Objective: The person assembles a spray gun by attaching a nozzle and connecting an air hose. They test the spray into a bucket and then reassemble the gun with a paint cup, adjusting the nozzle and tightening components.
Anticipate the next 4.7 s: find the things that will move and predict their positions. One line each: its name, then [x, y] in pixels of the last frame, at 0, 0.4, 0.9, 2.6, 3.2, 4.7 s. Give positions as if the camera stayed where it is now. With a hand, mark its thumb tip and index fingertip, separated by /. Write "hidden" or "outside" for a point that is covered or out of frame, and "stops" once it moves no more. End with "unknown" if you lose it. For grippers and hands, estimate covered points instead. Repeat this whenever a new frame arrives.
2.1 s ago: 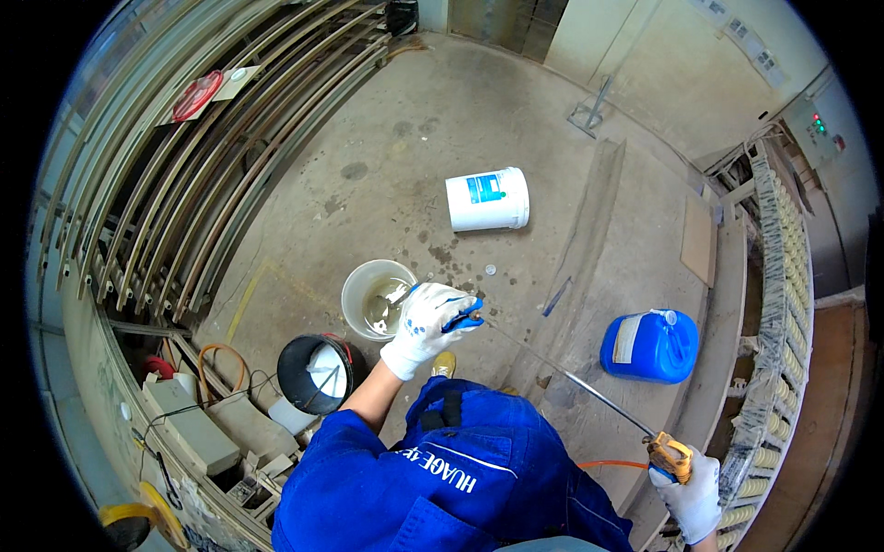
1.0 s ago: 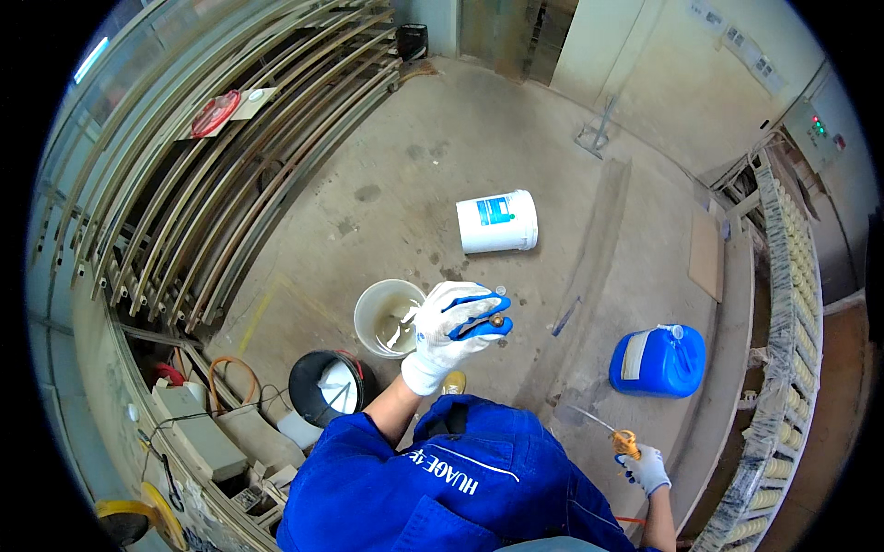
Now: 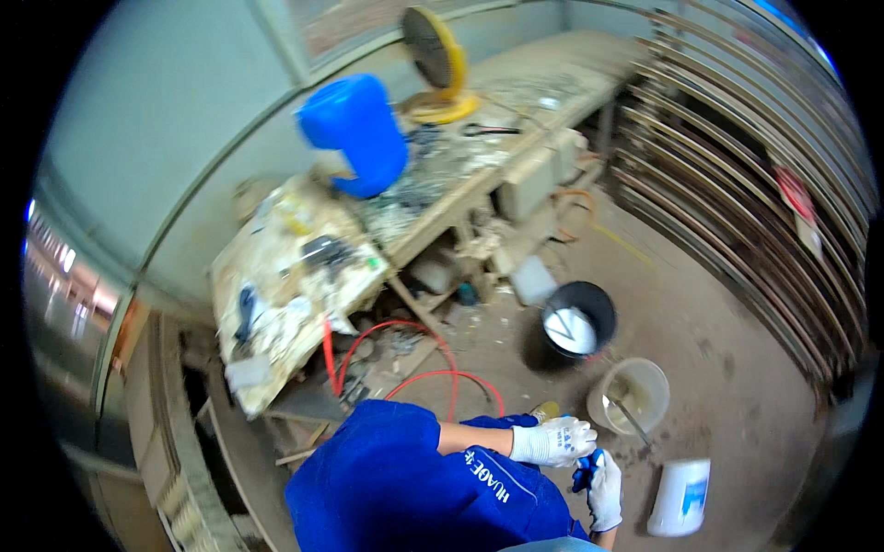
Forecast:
small metal fluid nozzle: hidden hidden hidden [409, 292] [463, 342] hidden
metal spray gun with paint cup: [329, 254] [329, 254] [335, 256] [372, 280] [425, 295] [384, 330]
left hand: [573, 462]/[580, 450] [490, 410]/[483, 396] [356, 288]/[336, 282] [371, 323]/[380, 326] [411, 325]/[417, 328] [408, 315]/[420, 324]
right hand: [601, 453]/[585, 459] [502, 393]/[497, 399] [452, 343]/[452, 335] [407, 314]/[417, 289] [470, 363]/[476, 353] [440, 366]/[430, 384]

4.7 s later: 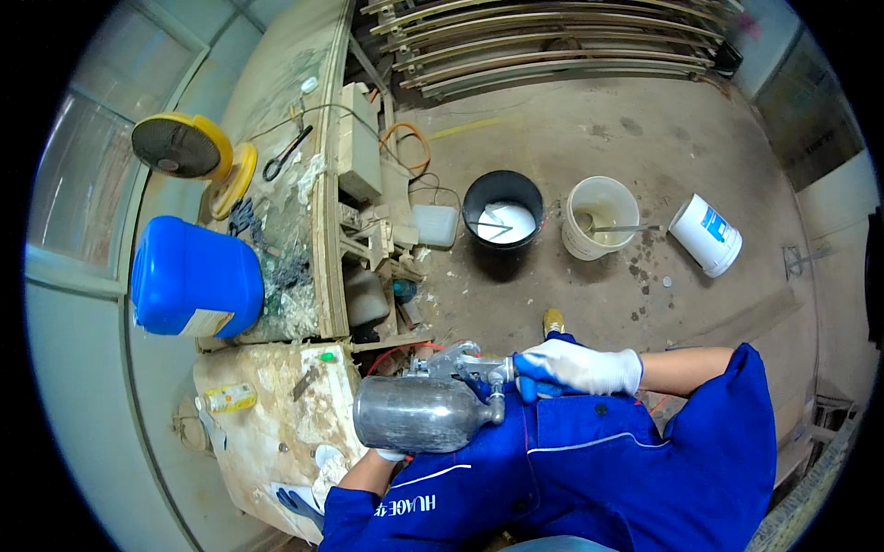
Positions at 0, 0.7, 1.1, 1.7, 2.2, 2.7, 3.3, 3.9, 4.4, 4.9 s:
metal spray gun with paint cup: [434, 403] [429, 411] [453, 432] [451, 412] [437, 447] [383, 476] [379, 490] [344, 496] [335, 499] [335, 497]
flat metal wrench: [304, 382] [304, 382] [304, 382] [304, 382] [304, 382] [304, 382] [302, 419] [302, 466] [317, 470] [313, 460]
left hand: [424, 364]/[438, 357] [439, 375]/[457, 363] [447, 381]/[468, 362] [449, 408]/[465, 358] [422, 449]/[428, 408] [391, 475]/[386, 460] [393, 477]/[391, 470] [356, 490]/[352, 474] [345, 494]/[345, 480] [343, 488]/[338, 473]
right hand: [516, 367]/[522, 387] [532, 379]/[531, 363] [518, 368]/[530, 398] [495, 355]/[519, 366] [427, 383]/[455, 389] [349, 435]/[362, 427] [304, 388]/[289, 378] [312, 454]/[297, 468] [323, 451]/[313, 468] [334, 453]/[319, 461]

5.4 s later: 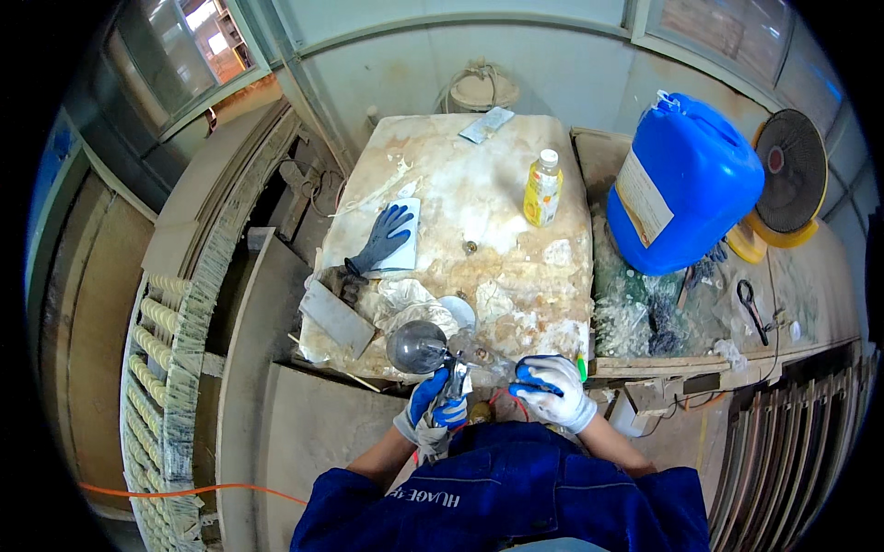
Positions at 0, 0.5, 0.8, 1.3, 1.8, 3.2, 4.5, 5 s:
metal spray gun with paint cup: [431, 352] [428, 337] [441, 364] [407, 347] [434, 356] [391, 345] [356, 335] [372, 351]
flat metal wrench: [495, 366] [497, 337] [491, 341] [480, 348] [508, 350] [447, 330] [499, 282] [483, 303]
left hand: [439, 370]/[459, 381] [443, 359]/[462, 357] [460, 381]/[477, 379] [424, 360]/[443, 359] [458, 381]/[473, 374] [409, 364]/[414, 358] [376, 346]/[387, 346] [391, 363]/[400, 362]
right hand: [511, 398]/[521, 386] [503, 404]/[495, 379] [481, 327]/[476, 290] [491, 402]/[487, 358] [493, 430]/[473, 419] [459, 371]/[460, 331] [497, 308]/[515, 278] [457, 258]/[461, 232]

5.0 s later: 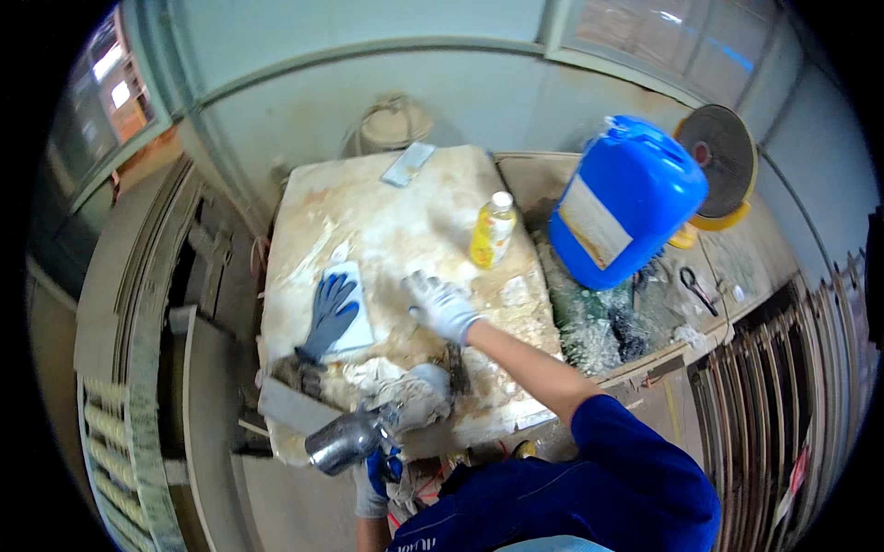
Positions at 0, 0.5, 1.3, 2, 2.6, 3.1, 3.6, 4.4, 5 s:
metal spray gun with paint cup: [354, 439] [368, 436] [430, 424] [436, 431] [469, 442] [479, 432] [455, 415] [466, 431] [474, 414]
round metal air cap: [438, 315] [446, 322] [496, 396] [509, 419] [518, 444] [530, 440] [547, 406] [550, 431] [547, 430]
left hand: [378, 446]/[385, 441] [392, 447]/[399, 442] [450, 438]/[459, 437] [470, 463]/[475, 445] [477, 468]/[493, 472] [493, 457]/[510, 449] [476, 448]/[481, 434] [497, 472]/[502, 448] [487, 443]/[503, 442]
right hand: [417, 322]/[413, 292] [443, 330]/[442, 324] [505, 408]/[500, 384] [517, 433]/[506, 406] [539, 452]/[523, 450] [551, 451]/[537, 446] [552, 420]/[547, 391] [556, 452]/[553, 414] [555, 448]/[550, 417]

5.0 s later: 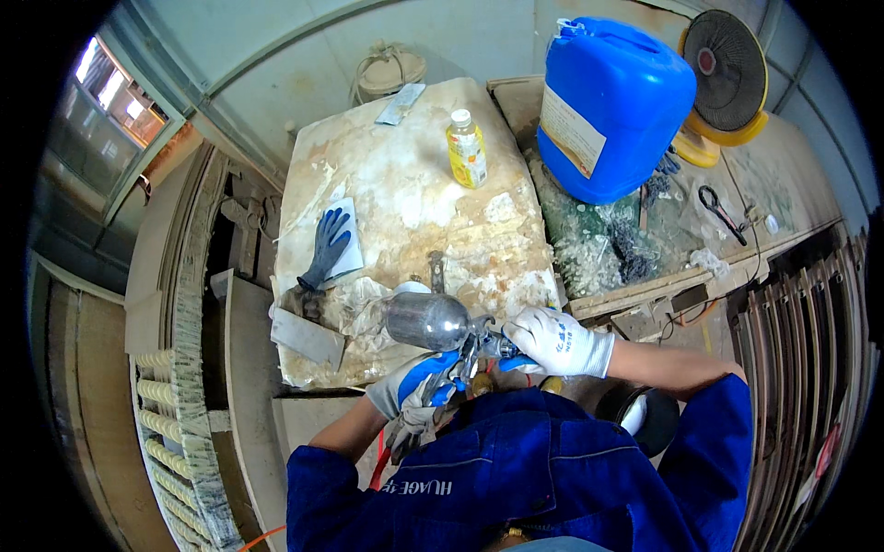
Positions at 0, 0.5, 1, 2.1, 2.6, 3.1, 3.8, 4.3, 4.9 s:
metal spray gun with paint cup: [438, 327] [458, 346] [420, 314] [443, 309] [443, 319] [444, 319] [452, 348] [436, 359] [433, 348]
round metal air cap: [507, 345] [510, 323] [483, 312] [512, 314] [520, 320] [508, 333] [512, 331] [510, 332] [509, 345]
left hand: [450, 357]/[470, 359] [467, 371]/[470, 351] [442, 341]/[457, 342] [455, 336]/[472, 335] [458, 373]/[465, 344] [456, 350]/[475, 351] [458, 367]/[466, 348] [456, 373]/[466, 352] [455, 387]/[467, 362]
right hand: [517, 366]/[505, 329] [512, 305]/[506, 300] [487, 316]/[501, 302] [512, 299]/[516, 313] [516, 334]/[518, 312] [530, 349]/[516, 346] [506, 317]/[506, 333] [516, 315]/[507, 341] [515, 361]/[511, 335]

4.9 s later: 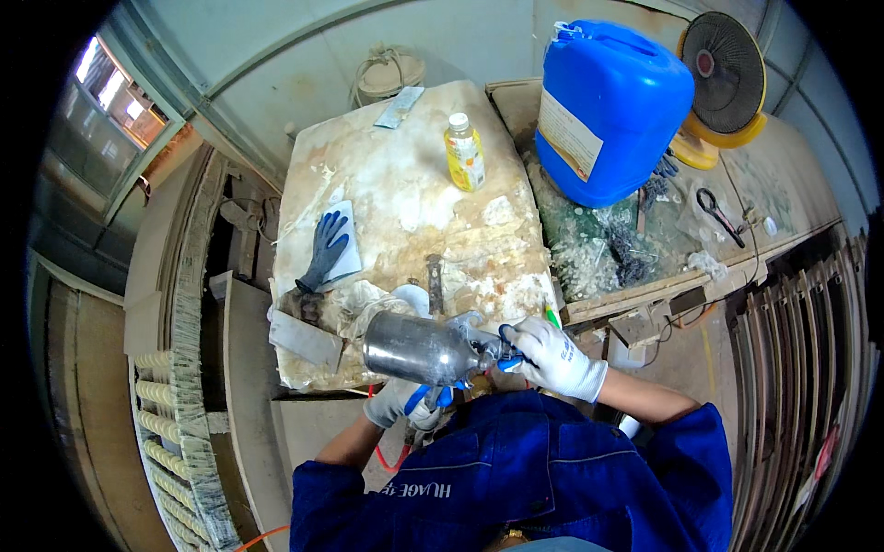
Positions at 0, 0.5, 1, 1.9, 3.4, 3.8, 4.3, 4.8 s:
metal spray gun with paint cup: [430, 351] [438, 328] [439, 321] [445, 327] [451, 323] [454, 323] [465, 323] [458, 313]
round metal air cap: [506, 348] [496, 337] [512, 320] [515, 333] [528, 325] [522, 333] [520, 338] [535, 320]
left hand: [451, 389]/[463, 364] [455, 353]/[476, 351] [457, 349]/[477, 347] [463, 355]/[479, 350] [464, 345]/[481, 346] [469, 358]/[486, 350] [476, 359]/[498, 366] [466, 342]/[490, 342]
right hand: [512, 364]/[507, 337] [527, 350]/[515, 345] [523, 329]/[524, 307] [541, 351]/[513, 319] [539, 340]/[534, 316] [549, 357]/[522, 326] [548, 350]/[530, 345] [539, 331]/[536, 268]

